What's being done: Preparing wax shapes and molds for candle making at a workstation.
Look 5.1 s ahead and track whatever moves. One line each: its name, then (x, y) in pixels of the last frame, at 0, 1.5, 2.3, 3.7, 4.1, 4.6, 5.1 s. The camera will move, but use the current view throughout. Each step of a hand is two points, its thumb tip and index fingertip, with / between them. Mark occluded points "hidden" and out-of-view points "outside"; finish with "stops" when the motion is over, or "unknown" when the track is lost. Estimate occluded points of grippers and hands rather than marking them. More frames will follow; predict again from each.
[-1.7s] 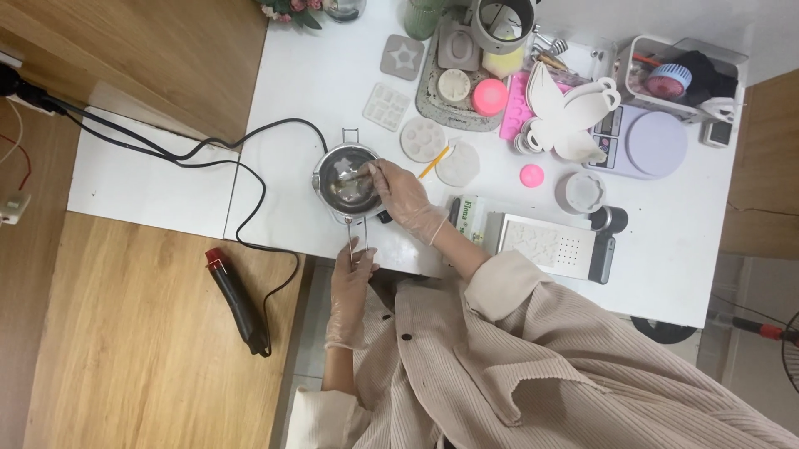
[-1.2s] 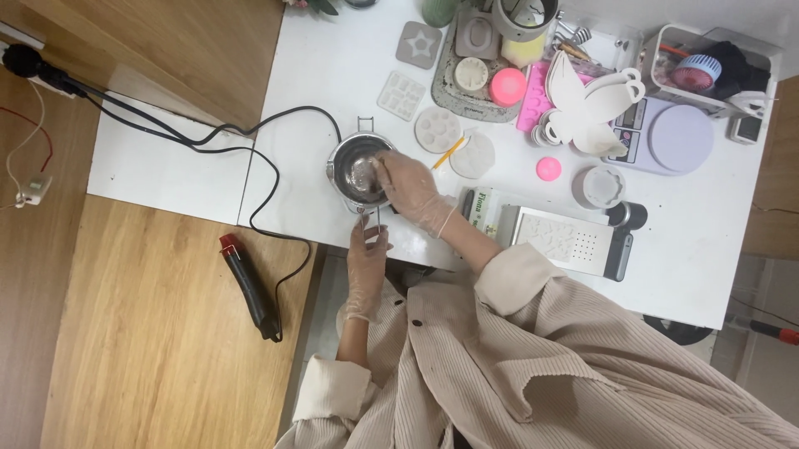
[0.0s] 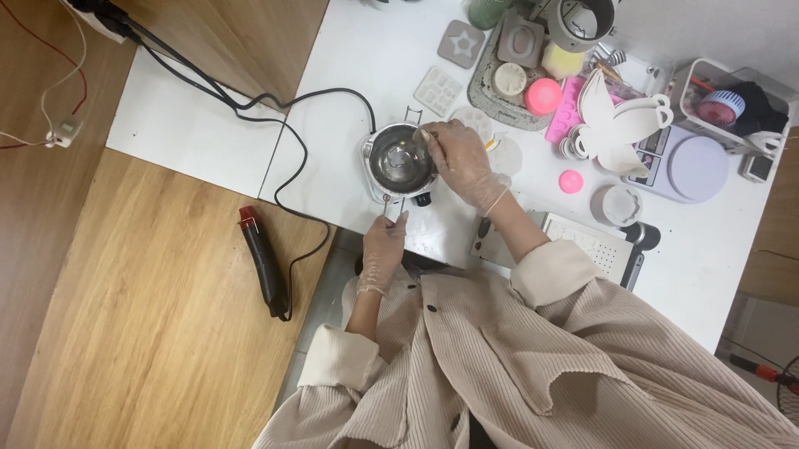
gold metal spoon: (415, 146) (415, 152) (419, 151) (422, 142) (419, 153) (434, 161) (434, 161)
left hand: (406, 214)/(397, 233) (405, 213)/(398, 231) (405, 214)/(396, 231) (409, 213)/(402, 232) (413, 215)/(392, 213) (398, 209)/(367, 200) (458, 216)/(431, 203)
right hand: (427, 135)/(422, 137) (429, 143)/(426, 149) (431, 143)/(428, 150) (438, 132)/(432, 137) (463, 131)/(472, 122) (505, 165)/(544, 145) (515, 165)/(525, 157)

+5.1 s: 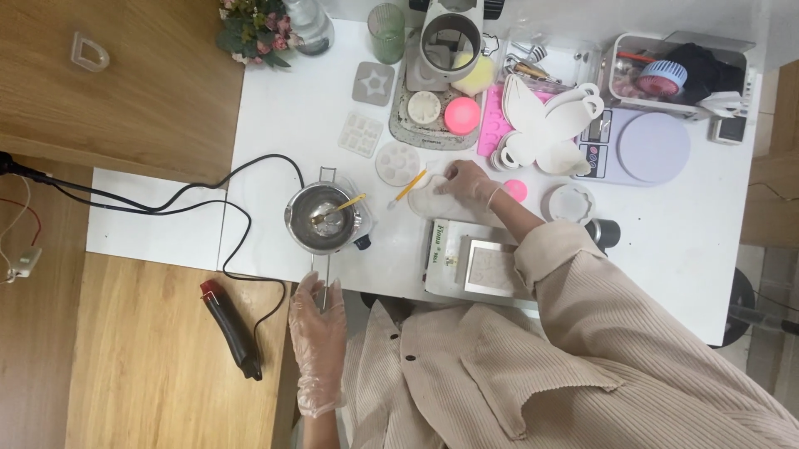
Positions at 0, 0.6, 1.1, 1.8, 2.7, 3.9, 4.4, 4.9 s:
white silicone leaf mold: (433, 196) (462, 179) (534, 230) (569, 267) (594, 228) (489, 208) (306, 239) (248, 244)
small white wax leaf: hidden hidden hidden hidden (681, 192) (602, 187) (415, 221) hidden
left hand: (336, 287)/(313, 276) (441, 250)/(418, 230) (504, 231)/(547, 181) (565, 278)/(579, 228) (592, 236)/(593, 204) (483, 222)/(480, 191) (264, 262)/(287, 217) (218, 261)/(227, 235)
right hand: (435, 194)/(449, 181) (490, 170)/(485, 156) (581, 222)/(586, 177) (605, 281)/(677, 258) (722, 208)/(703, 184) (627, 206)/(610, 172) (425, 222)/(421, 205) (330, 238)/(326, 225)

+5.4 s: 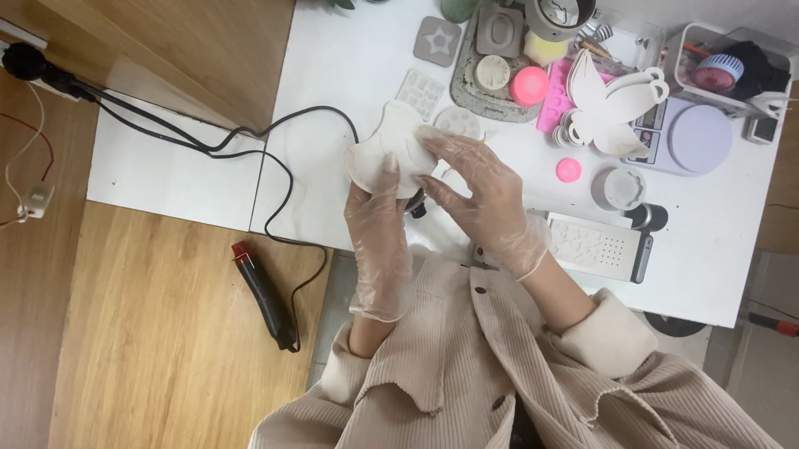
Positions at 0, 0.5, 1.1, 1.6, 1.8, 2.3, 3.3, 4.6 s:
white silicone leaf mold: (392, 152) (402, 149) (399, 143) (355, 149) (337, 148) (364, 135) (439, 130) (334, 141)
narrow white wax leaf: hidden hidden (483, 130) (453, 155) (410, 176) hidden hidden hidden
left hand: (388, 163)/(391, 146) (405, 155)/(405, 141) (391, 151)/(391, 140) (349, 162)/(340, 149) (326, 166)/(319, 154) (359, 154)/(357, 139) (446, 158)/(439, 144) (319, 159)/(319, 148)
right hand: (417, 181)/(426, 135) (433, 161)/(442, 127) (519, 124)/(487, 118) (485, 139)/(456, 130) (434, 161)/(412, 157) (441, 163)/(440, 128) (467, 158)/(479, 129) (422, 175)/(407, 177)

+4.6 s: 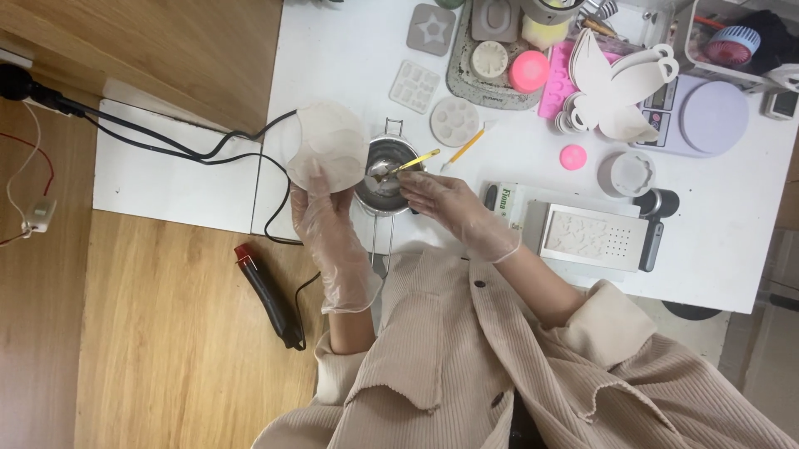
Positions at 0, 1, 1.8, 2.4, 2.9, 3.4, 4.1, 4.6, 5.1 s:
white silicone leaf mold: (325, 147) (450, 147) (378, 147) (355, 144) (447, 172) (469, 156) (431, 157) (425, 191) (428, 184)
left hand: (310, 168)/(310, 155) (429, 159)/(438, 150) (344, 160)/(355, 150) (320, 166)/(338, 151) (418, 164)/(431, 172) (428, 162)/(444, 151) (377, 169)/(405, 157) (393, 198)/(413, 182) (393, 197)/(412, 190)
right hand: (420, 175)/(404, 176) (456, 163)/(471, 123) (508, 120)/(474, 121) (433, 166)/(423, 153) (444, 198)/(463, 150) (467, 199)/(484, 153) (486, 206)/(494, 194) (475, 193)/(461, 173) (497, 196)/(483, 170)

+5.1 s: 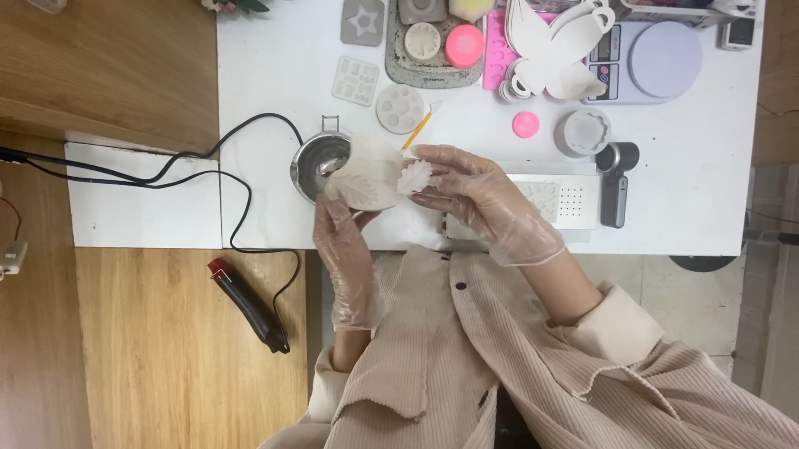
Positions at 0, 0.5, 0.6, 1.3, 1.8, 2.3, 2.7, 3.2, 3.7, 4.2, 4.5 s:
white silicone leaf mold: (366, 176) (268, 212) (273, 211) (466, 185) (562, 195) (570, 218) (492, 205) (313, 214) (276, 217) (285, 211) (286, 209)
lobed white wax leaf: (415, 177) (337, 196) (337, 190) hidden hidden hidden hidden hidden hidden hidden hidden
left hand: (330, 195)/(352, 185) (239, 245)/(249, 228) (241, 249)/(250, 230) (432, 196)/(437, 180) (562, 219)/(535, 186) (575, 240)/(538, 213) (484, 227)/(466, 207) (308, 232)/(301, 216) (268, 236)/(263, 221) (274, 229)/(271, 214) (275, 226)/(273, 211)
right hand: (434, 177)/(418, 154) (358, 191)/(346, 185) (354, 192)/(344, 184) (498, 197)/(485, 179) (589, 216)/(576, 185) (600, 229)/(579, 201) (514, 217)/(501, 189) (365, 189)/(363, 158) (331, 178)/(326, 172) (337, 174)/(343, 166) (344, 172)/(344, 168)

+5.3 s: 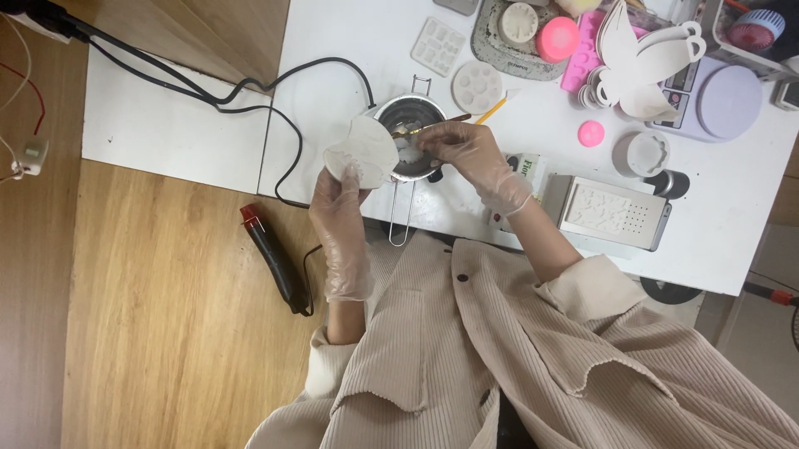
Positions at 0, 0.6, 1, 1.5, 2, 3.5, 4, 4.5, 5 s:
gold metal spoon: (431, 126) (430, 124) (429, 125) (430, 126) (433, 126) hidden hidden hidden (453, 135)
white silicone leaf mold: (362, 153) (361, 151) (360, 153) (360, 155) (360, 158) (419, 150) (449, 156) (440, 161) (415, 162)
left hand: (350, 169)/(345, 153) (352, 168)/(346, 152) (350, 168)/(347, 153) (348, 170)/(346, 156) (347, 172)/(344, 158) (437, 191)/(404, 157) (464, 196)/(435, 169) (459, 199)/(429, 172) (435, 197)/(405, 172)
right hand: (428, 146)/(419, 140) (433, 136)/(417, 133) (428, 138)/(419, 137) (421, 142)/(418, 134) (423, 153)/(417, 138) (475, 174)/(476, 142) (496, 175)/(506, 163) (481, 175)/(499, 171) (452, 163)/(456, 161)

